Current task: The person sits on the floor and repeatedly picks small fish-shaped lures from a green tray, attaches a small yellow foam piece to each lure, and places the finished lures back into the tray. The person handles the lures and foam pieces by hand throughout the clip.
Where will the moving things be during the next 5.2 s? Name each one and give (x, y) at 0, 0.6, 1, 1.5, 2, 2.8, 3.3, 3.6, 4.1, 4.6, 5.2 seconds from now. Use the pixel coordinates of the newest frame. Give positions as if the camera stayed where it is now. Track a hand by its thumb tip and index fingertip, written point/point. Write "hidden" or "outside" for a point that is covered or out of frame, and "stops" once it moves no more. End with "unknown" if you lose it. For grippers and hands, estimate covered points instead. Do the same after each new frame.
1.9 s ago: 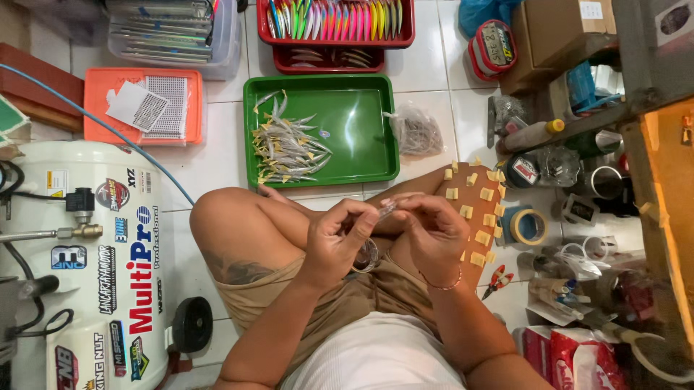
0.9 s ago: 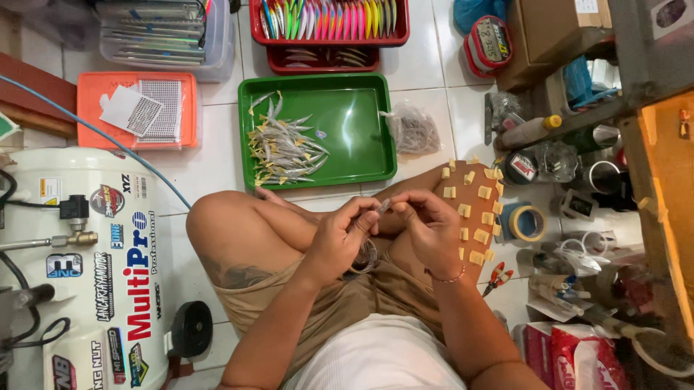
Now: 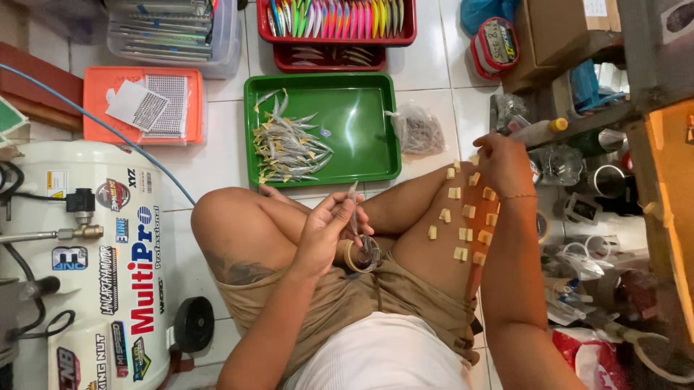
translucent gray fish lure: (354, 206) (372, 224) (375, 230) (372, 234) (371, 234) (363, 210) (365, 210) (370, 213) (366, 212) (362, 212) (366, 207)
small yellow tape piece: (475, 159) (395, 202) (384, 199) (380, 201) (380, 202) (373, 192) (375, 192) (378, 197) (379, 193) (379, 190) (364, 193)
left hand: (349, 201)/(360, 198) (365, 206)/(379, 211) (369, 211)/(383, 220) (370, 212)/(383, 222) (369, 215)/(376, 219) (372, 212)/(368, 204) (373, 211)/(372, 204) (379, 216)/(376, 207) (372, 207)/(370, 196) (372, 206)/(371, 197) (375, 205)/(376, 199)
right hand: (482, 155)/(476, 145) (400, 203)/(403, 192) (388, 197)/(391, 185) (385, 198)/(388, 188) (377, 199)/(407, 147) (390, 192)/(375, 196) (400, 182)/(407, 156) (387, 195)/(395, 179) (375, 202)/(398, 173) (384, 198)/(400, 195) (370, 219)/(370, 201)

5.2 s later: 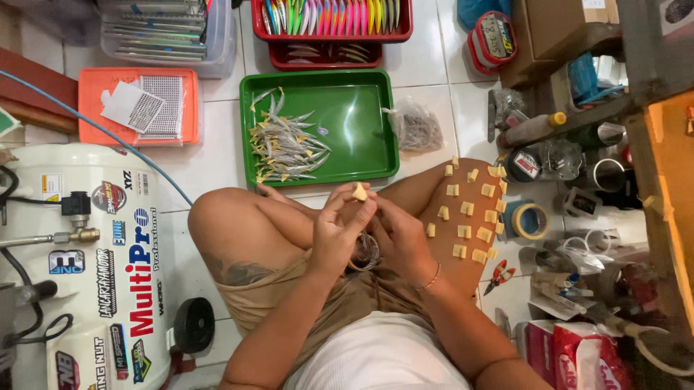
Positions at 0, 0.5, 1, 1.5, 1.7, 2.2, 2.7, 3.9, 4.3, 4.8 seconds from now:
translucent gray fish lure: (363, 206) (365, 201) (364, 180) hidden hidden hidden hidden hidden hidden hidden
translucent gray fish lure: hidden hidden hidden hidden hidden hidden (366, 146) (394, 201) (391, 192) (363, 193)
left hand: (372, 204)/(373, 198) (354, 190)/(354, 201) (359, 165)/(352, 182) (301, 152)/(303, 159) (281, 151)/(279, 151) (303, 156)/(301, 149) (368, 150)/(375, 145) (383, 201)/(391, 195) (378, 194)/(386, 194) (354, 184)/(368, 185)
right hand: (368, 218)/(367, 200) (375, 206)/(370, 197) (378, 188)/(372, 178) (413, 131)/(418, 128) (406, 120)/(410, 124) (403, 128)/(416, 132) (375, 151)/(375, 142) (371, 214)/(378, 209) (370, 214)/(374, 208) (387, 210)/(390, 211)

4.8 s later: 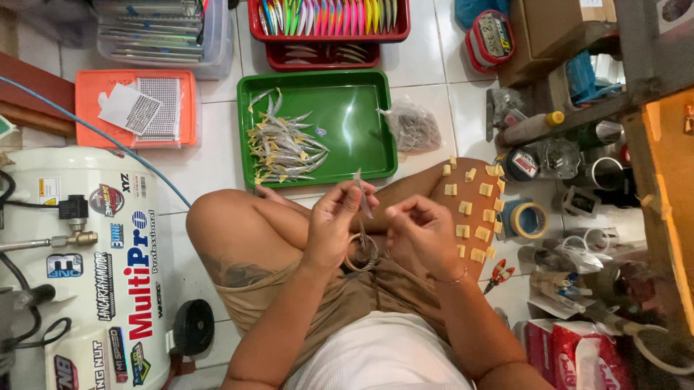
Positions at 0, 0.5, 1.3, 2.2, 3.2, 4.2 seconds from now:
translucent gray fish lure: (363, 196) (335, 187) (368, 207) (369, 220) (366, 209) (362, 204)
small yellow tape piece: (500, 171) (502, 168) (422, 188) (377, 185) (373, 182) (372, 183)
left hand: (354, 187)/(368, 188) (326, 179)/(339, 173) (362, 193)/(377, 196) (364, 197)/(379, 207) (364, 202)/(367, 198) (371, 199)/(367, 194)
right hand: (387, 213)/(390, 214) (501, 166)/(502, 165) (423, 188)/(427, 175) (375, 184)/(376, 175) (408, 174)/(404, 148) (389, 181)/(383, 188)

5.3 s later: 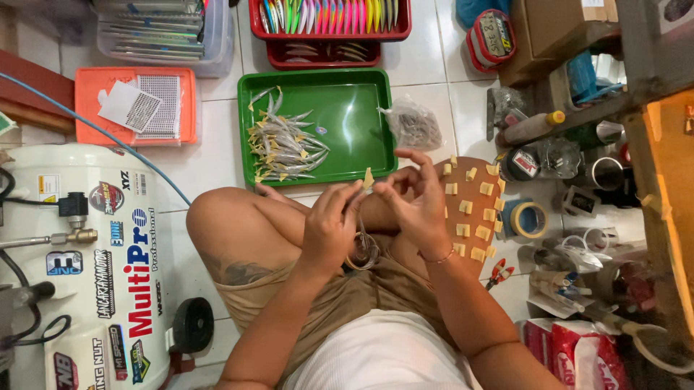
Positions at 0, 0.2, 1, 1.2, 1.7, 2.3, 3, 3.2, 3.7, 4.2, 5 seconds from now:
translucent gray fish lure: (358, 200) (359, 200) (359, 202) (355, 198) (363, 190) (362, 187) hidden hidden hidden hidden hidden
translucent gray fish lure: hidden hidden hidden hidden hidden hidden hidden hidden hidden (400, 106) (378, 208)
small yellow tape piece: (369, 179) (372, 180) (377, 181) (364, 181) (351, 178) (349, 175) hidden hidden hidden hidden hidden
left hand: (366, 192)/(362, 182) (365, 192)/(365, 183) (373, 198)/(370, 186) (366, 194)/(364, 192) (353, 180)/(362, 188) (347, 173)/(344, 200) (258, 133)/(266, 139) (254, 136)/(259, 141) (271, 136)/(262, 138) (309, 133)/(310, 133) (368, 197)/(386, 209)
right hand: (370, 186)/(396, 147) (370, 191)/(388, 155) (381, 185)/(398, 181) (373, 186)/(397, 167) (368, 201)/(364, 189) (371, 194)/(369, 185) (410, 122)/(414, 124) (407, 119)/(411, 120) (405, 119)/(410, 119) (416, 103)/(413, 104) (378, 213)/(389, 209)

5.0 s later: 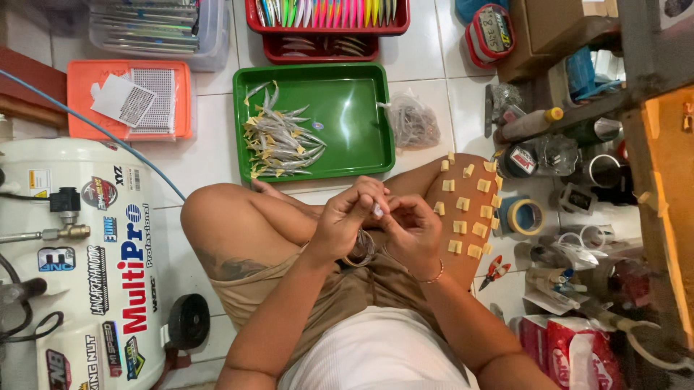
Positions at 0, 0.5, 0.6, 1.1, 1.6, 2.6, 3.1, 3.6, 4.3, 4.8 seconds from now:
translucent gray fish lure: (377, 209) (379, 216) (384, 216) (379, 198) (358, 197) (370, 211) (368, 215) (369, 215) (363, 201) (360, 197)
small yellow tape piece: (490, 166) (490, 166) (490, 166) (490, 166) (494, 162) (376, 181) (374, 180) (374, 182) (370, 178) (370, 178)
left hand: (368, 198)/(386, 210) (368, 205)/(387, 215) (373, 206)/(392, 212) (368, 192)/(382, 191) (350, 186)/(356, 175) (363, 195)/(377, 194) (363, 196)/(378, 199) (366, 196)/(379, 200) (366, 196)/(366, 184) (369, 195)/(365, 187)
right hand: (378, 214)/(389, 210) (378, 218)/(389, 211) (379, 217)/(392, 211) (379, 208)/(389, 198) (487, 166)/(500, 160) (381, 178)/(383, 165) (373, 176)/(376, 167) (373, 180)/(375, 173) (381, 183)/(378, 178) (383, 176)/(377, 181)

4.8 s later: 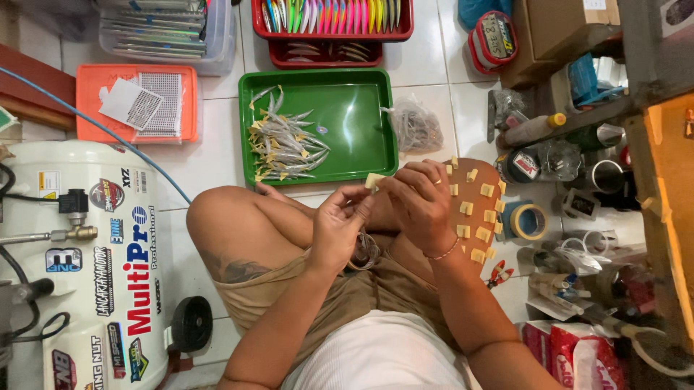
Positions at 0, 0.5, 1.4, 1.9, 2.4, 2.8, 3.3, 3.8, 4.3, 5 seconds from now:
translucent gray fish lure: (363, 199) (365, 202) (364, 200) (360, 202) (363, 201) (364, 196) (372, 195) (366, 192) (370, 182) hidden
small yellow tape piece: (374, 181) (375, 183) (377, 185) (377, 182) (375, 185) (362, 183) (359, 192) (351, 189) (357, 174) hidden
left hand: (373, 198)/(369, 190) (374, 199)/(370, 191) (373, 195)/(370, 186) (374, 199)/(369, 188) (377, 199)/(370, 190) (372, 192)/(372, 189) (337, 184)/(353, 196) (314, 173)/(337, 200) (346, 174)/(347, 192) (274, 137)/(274, 135)
right hand: (387, 179)/(381, 183) (391, 174)/(398, 152) (374, 196)/(391, 163) (381, 188)/(389, 178) (382, 188)/(399, 173) (376, 204)/(371, 190) (384, 198)/(376, 191) (378, 197)/(372, 191) (378, 189)/(373, 184) (409, 119)/(414, 121)

